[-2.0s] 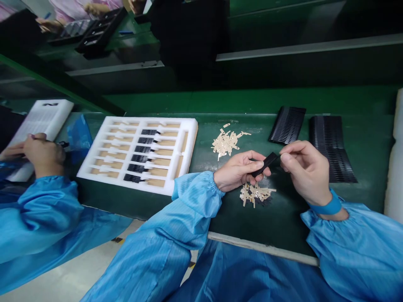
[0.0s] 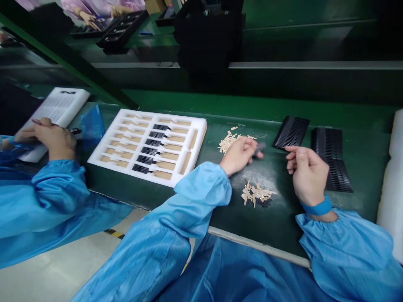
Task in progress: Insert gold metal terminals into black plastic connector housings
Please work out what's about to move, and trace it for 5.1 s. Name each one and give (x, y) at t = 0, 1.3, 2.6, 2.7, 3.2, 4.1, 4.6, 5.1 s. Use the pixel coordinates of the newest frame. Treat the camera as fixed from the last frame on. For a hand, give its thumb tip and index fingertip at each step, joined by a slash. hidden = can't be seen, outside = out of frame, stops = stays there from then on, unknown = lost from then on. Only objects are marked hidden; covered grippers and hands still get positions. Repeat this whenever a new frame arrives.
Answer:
black plastic connector housing: (258, 149) (304, 117) stops
black plastic connector housing: hidden (263, 152) (253, 157) (254, 157) (257, 159) (256, 156) (260, 158) (244, 141)
small gold terminal piece: hidden hidden (265, 161) (266, 160) (265, 161) (268, 160) (266, 163) (255, 141)
left hand: (258, 144)/(258, 143) (260, 150)/(262, 148) (263, 156)/(262, 158) (264, 156)/(262, 158) (264, 160)/(265, 162) (264, 161)/(264, 161) (263, 164)/(265, 166) (253, 144)/(250, 144)
right hand: (300, 148)/(286, 148) (264, 172)/(262, 170) (265, 163)/(268, 164) (265, 164)/(267, 166) (268, 163)/(267, 164) (274, 161)/(273, 161) (270, 165)/(268, 166) (269, 161)/(266, 164)

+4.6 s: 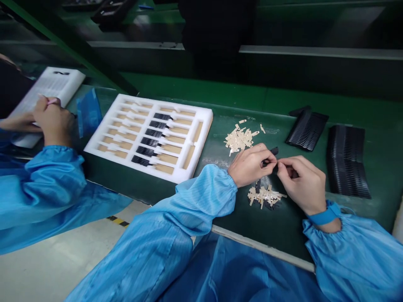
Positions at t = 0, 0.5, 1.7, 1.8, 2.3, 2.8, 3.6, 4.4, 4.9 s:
black plastic connector housing: (269, 156) (253, 137) (273, 152) (273, 156) (278, 160) stops
small gold terminal piece: (276, 163) (266, 138) (280, 159) (281, 161) hidden hidden hidden hidden hidden
left hand: (273, 164)/(274, 165) (264, 141)/(261, 140) (272, 160)/(279, 154) (274, 163)/(277, 151) (274, 168)/(281, 156) stops
right hand: (280, 165)/(278, 166) (279, 160)/(276, 163) (285, 158)/(288, 159) (283, 159)/(287, 161) (280, 162)/(285, 164) stops

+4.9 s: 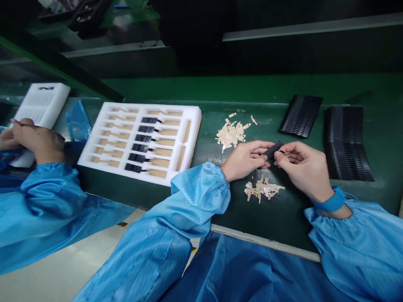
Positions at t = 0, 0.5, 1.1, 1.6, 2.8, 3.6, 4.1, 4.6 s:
left hand: (269, 161)/(276, 146) (268, 162)/(276, 148) (272, 152)/(272, 143) (270, 157)/(270, 149) (272, 155)/(278, 144) (275, 154)/(278, 142) (277, 156)/(280, 144) (276, 157)/(279, 147)
right hand: (273, 154)/(279, 155) (275, 155)/(279, 156) (291, 150)/(296, 140) (280, 152)/(279, 147) (293, 145)/(300, 141) (282, 147)/(286, 149) (280, 154)/(283, 151) (295, 145)/(296, 147)

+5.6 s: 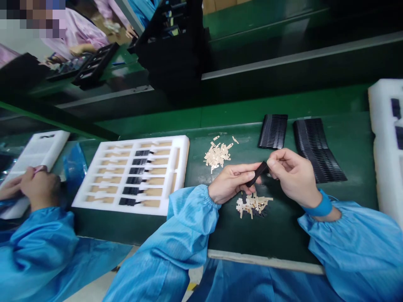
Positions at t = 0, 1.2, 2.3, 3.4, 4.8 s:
black plastic connector housing: (257, 174) (260, 175) (254, 107) stops
black plastic connector housing: hidden hidden hidden (243, 152) (237, 162)
left hand: (257, 176)/(263, 165) (257, 175)/(257, 176) (238, 153)/(244, 156) (241, 152)/(243, 147) (250, 164)/(241, 172)
right hand: (266, 160)/(272, 165) (258, 172)/(253, 170) (272, 150)/(275, 150) (248, 192)/(246, 190) (257, 168)/(250, 166)

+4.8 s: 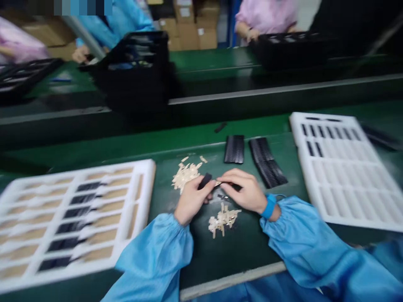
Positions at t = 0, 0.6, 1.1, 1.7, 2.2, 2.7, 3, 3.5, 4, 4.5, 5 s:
black plastic connector housing: (205, 181) (206, 181) (215, 183) (203, 174) (213, 181) (216, 183) (216, 183) (193, 175) (187, 168) (216, 185) (211, 176)
small gold terminal piece: (218, 183) (219, 187) (223, 187) (224, 182) (221, 184) (223, 186) (223, 186) (204, 171) (198, 163) (223, 181) (229, 175)
left hand: (217, 181)/(210, 190) (218, 180)/(213, 186) (219, 186)/(218, 189) (208, 179)/(208, 171) (218, 185)/(216, 185) (220, 187)/(218, 189) (221, 188)/(218, 189) (205, 172)/(201, 173) (199, 167)/(200, 170) (218, 187)/(218, 181) (215, 182)/(214, 172)
right hand: (222, 183)/(217, 183) (221, 187)/(222, 188) (222, 184)/(223, 183) (225, 182)/(226, 183) (224, 182)/(224, 185) (224, 184)/(224, 185) (225, 183)/(224, 184) (225, 181)/(224, 181) (229, 173)/(230, 173) (224, 175)/(228, 188) (224, 180)/(230, 179)

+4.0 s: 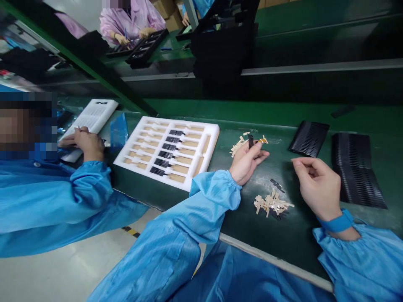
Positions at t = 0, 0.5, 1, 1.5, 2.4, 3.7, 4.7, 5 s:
black plastic connector housing: (251, 142) (275, 168) (270, 158) (281, 166) (280, 167) stops
small gold terminal piece: (263, 140) (285, 167) (294, 164) (286, 173) (281, 176) (281, 176) hidden hidden
left hand: (264, 144)/(261, 148) (278, 171)/(279, 165) (273, 165)/(274, 155) (281, 175)/(286, 167) (279, 175)/(286, 168) (284, 174)/(283, 169) (280, 176)/(278, 172) (281, 177)/(279, 172)
right hand: (294, 162)/(293, 162) (291, 161)/(287, 176) (287, 166)/(292, 169) (286, 170)/(289, 172) (285, 170)/(287, 173) (285, 170)/(288, 176) (289, 170)/(289, 173) (289, 171)/(291, 174)

